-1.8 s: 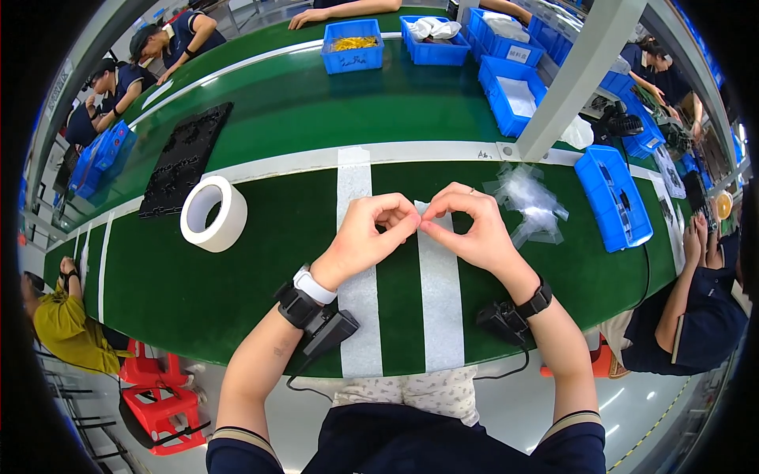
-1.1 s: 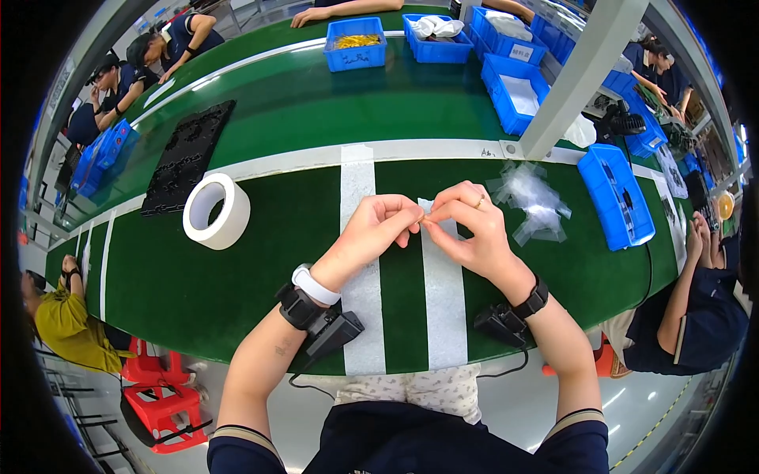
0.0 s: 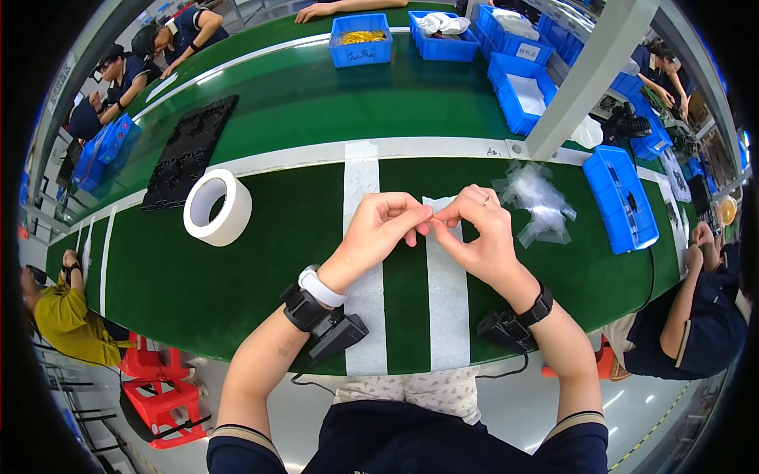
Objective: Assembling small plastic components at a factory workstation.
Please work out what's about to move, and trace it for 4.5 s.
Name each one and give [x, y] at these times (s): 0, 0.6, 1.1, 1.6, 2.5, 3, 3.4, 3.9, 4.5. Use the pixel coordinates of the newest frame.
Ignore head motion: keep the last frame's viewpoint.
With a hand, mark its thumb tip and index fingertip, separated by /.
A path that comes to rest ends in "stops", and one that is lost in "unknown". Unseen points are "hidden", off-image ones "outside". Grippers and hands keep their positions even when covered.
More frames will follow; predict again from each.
clear plastic film strip: [432, 219] [436, 239] [422, 232] [430, 221] [430, 221] [424, 241] [423, 225] [429, 211] [421, 194]
left hand: [430, 208]/[428, 223] [427, 204]/[429, 221] [427, 208]/[429, 219] [431, 209]/[432, 221] [430, 209]/[429, 226] [428, 211]/[431, 229] [421, 197]/[426, 210] [427, 203]/[429, 217] [410, 187]/[416, 204]
right hand: [439, 223]/[447, 222] [436, 216]/[435, 213] [433, 221]/[436, 216] [436, 223]/[443, 216] [434, 225]/[440, 221] [433, 230]/[434, 223] [437, 214]/[439, 205] [435, 222]/[433, 213] [441, 209]/[443, 203]

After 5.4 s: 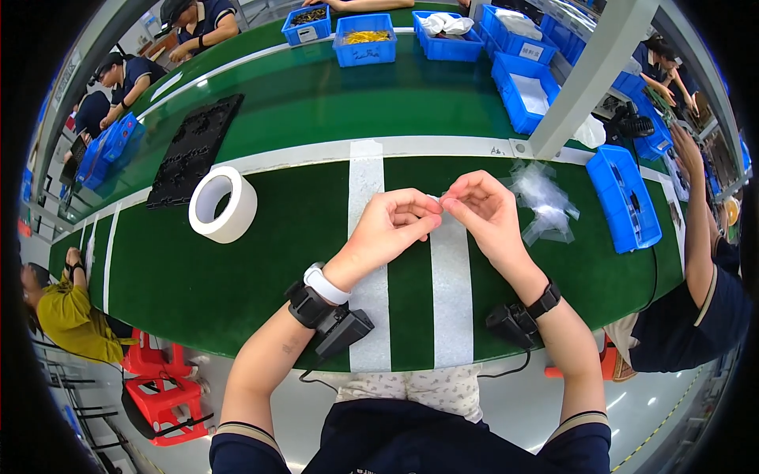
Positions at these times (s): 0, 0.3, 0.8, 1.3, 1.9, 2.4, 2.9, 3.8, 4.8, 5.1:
clear plastic film strip: [440, 201] [441, 202] [528, 187] hidden hidden hidden hidden hidden hidden hidden
clear plastic film strip: hidden hidden hidden [527, 230] [525, 230] [516, 211] [447, 199] [446, 204] [444, 206] [444, 214]
left hand: [439, 220]/[439, 211] [435, 215]/[433, 200] [433, 213]/[434, 207] [429, 217]/[430, 214] [429, 219]/[429, 217] [432, 214]/[433, 213] [429, 203]/[431, 202] [432, 203]/[435, 195] [439, 209]/[440, 210] [439, 216]/[437, 220]
right hand: [449, 201]/[452, 190] [449, 200]/[455, 181] [536, 176]/[537, 168] [538, 228]/[546, 222] [532, 231]/[543, 227] [531, 197]/[528, 203] [467, 196]/[461, 200] [459, 208]/[455, 186] [452, 211]/[449, 203] [452, 221]/[452, 213]

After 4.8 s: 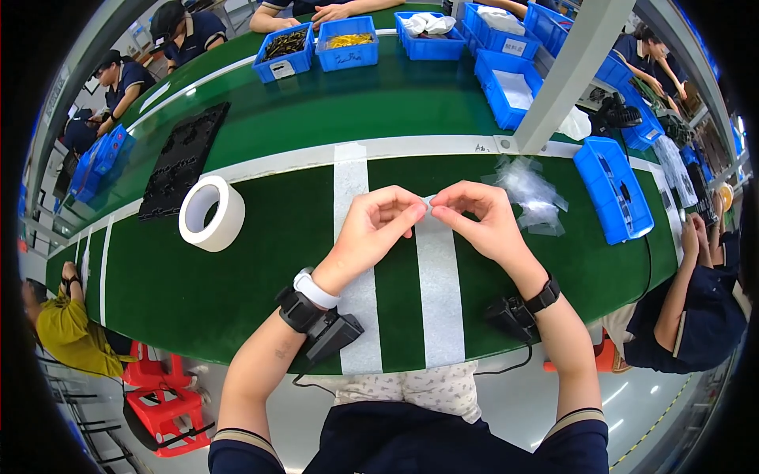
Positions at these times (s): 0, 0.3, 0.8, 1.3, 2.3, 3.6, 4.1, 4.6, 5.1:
clear plastic film strip: [428, 206] [429, 214] [430, 222] [430, 202] [494, 178] hidden hidden hidden hidden
left hand: [423, 209]/[425, 210] [424, 216]/[423, 220] [425, 218]/[429, 224] [415, 203]/[421, 212] [419, 215]/[424, 217] [417, 213]/[417, 188] [419, 207]/[421, 202] [420, 206]/[429, 207] [425, 212]/[428, 212]
right hand: [437, 211]/[434, 203] [437, 220]/[437, 213] [438, 228]/[444, 224] [444, 207]/[442, 181] [487, 183]/[497, 176] [454, 197]/[444, 182] [439, 211]/[436, 203] stops

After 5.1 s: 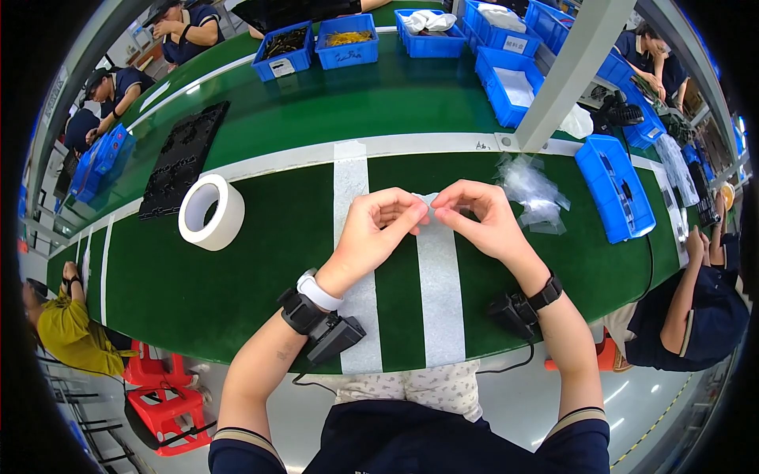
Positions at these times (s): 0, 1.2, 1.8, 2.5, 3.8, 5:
clear plastic film strip: [431, 205] [428, 221] [430, 211] [426, 238] hidden [385, 272]
left hand: [424, 210]/[427, 210] [426, 214]/[427, 223] [421, 205]/[425, 213] [427, 227]/[417, 254] [414, 238]/[413, 237] [420, 253]/[414, 250]
right hand: [439, 212]/[434, 206] [438, 224]/[443, 223] [438, 216]/[443, 217] [432, 240]/[444, 247] [396, 242]/[383, 236] [390, 262]/[387, 255]

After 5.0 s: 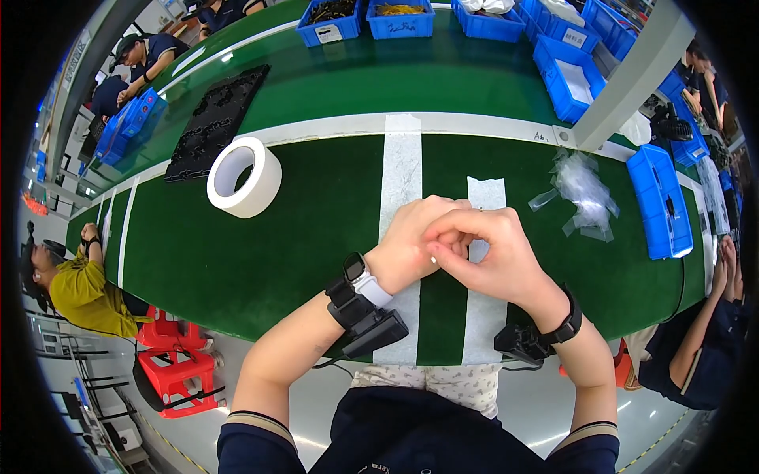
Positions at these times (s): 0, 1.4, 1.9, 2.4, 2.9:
clear plastic film strip: [433, 258] [439, 275] [438, 278] [445, 271] [440, 276]
left hand: [469, 242]/[463, 237] [478, 233]/[462, 234] [478, 226]/[459, 232] [475, 245]/[471, 236] [477, 228]/[463, 232]
right hand: [439, 248]/[437, 240] [436, 255]/[430, 257] [434, 258]/[429, 259] [439, 246]/[439, 248] [434, 255]/[431, 258]

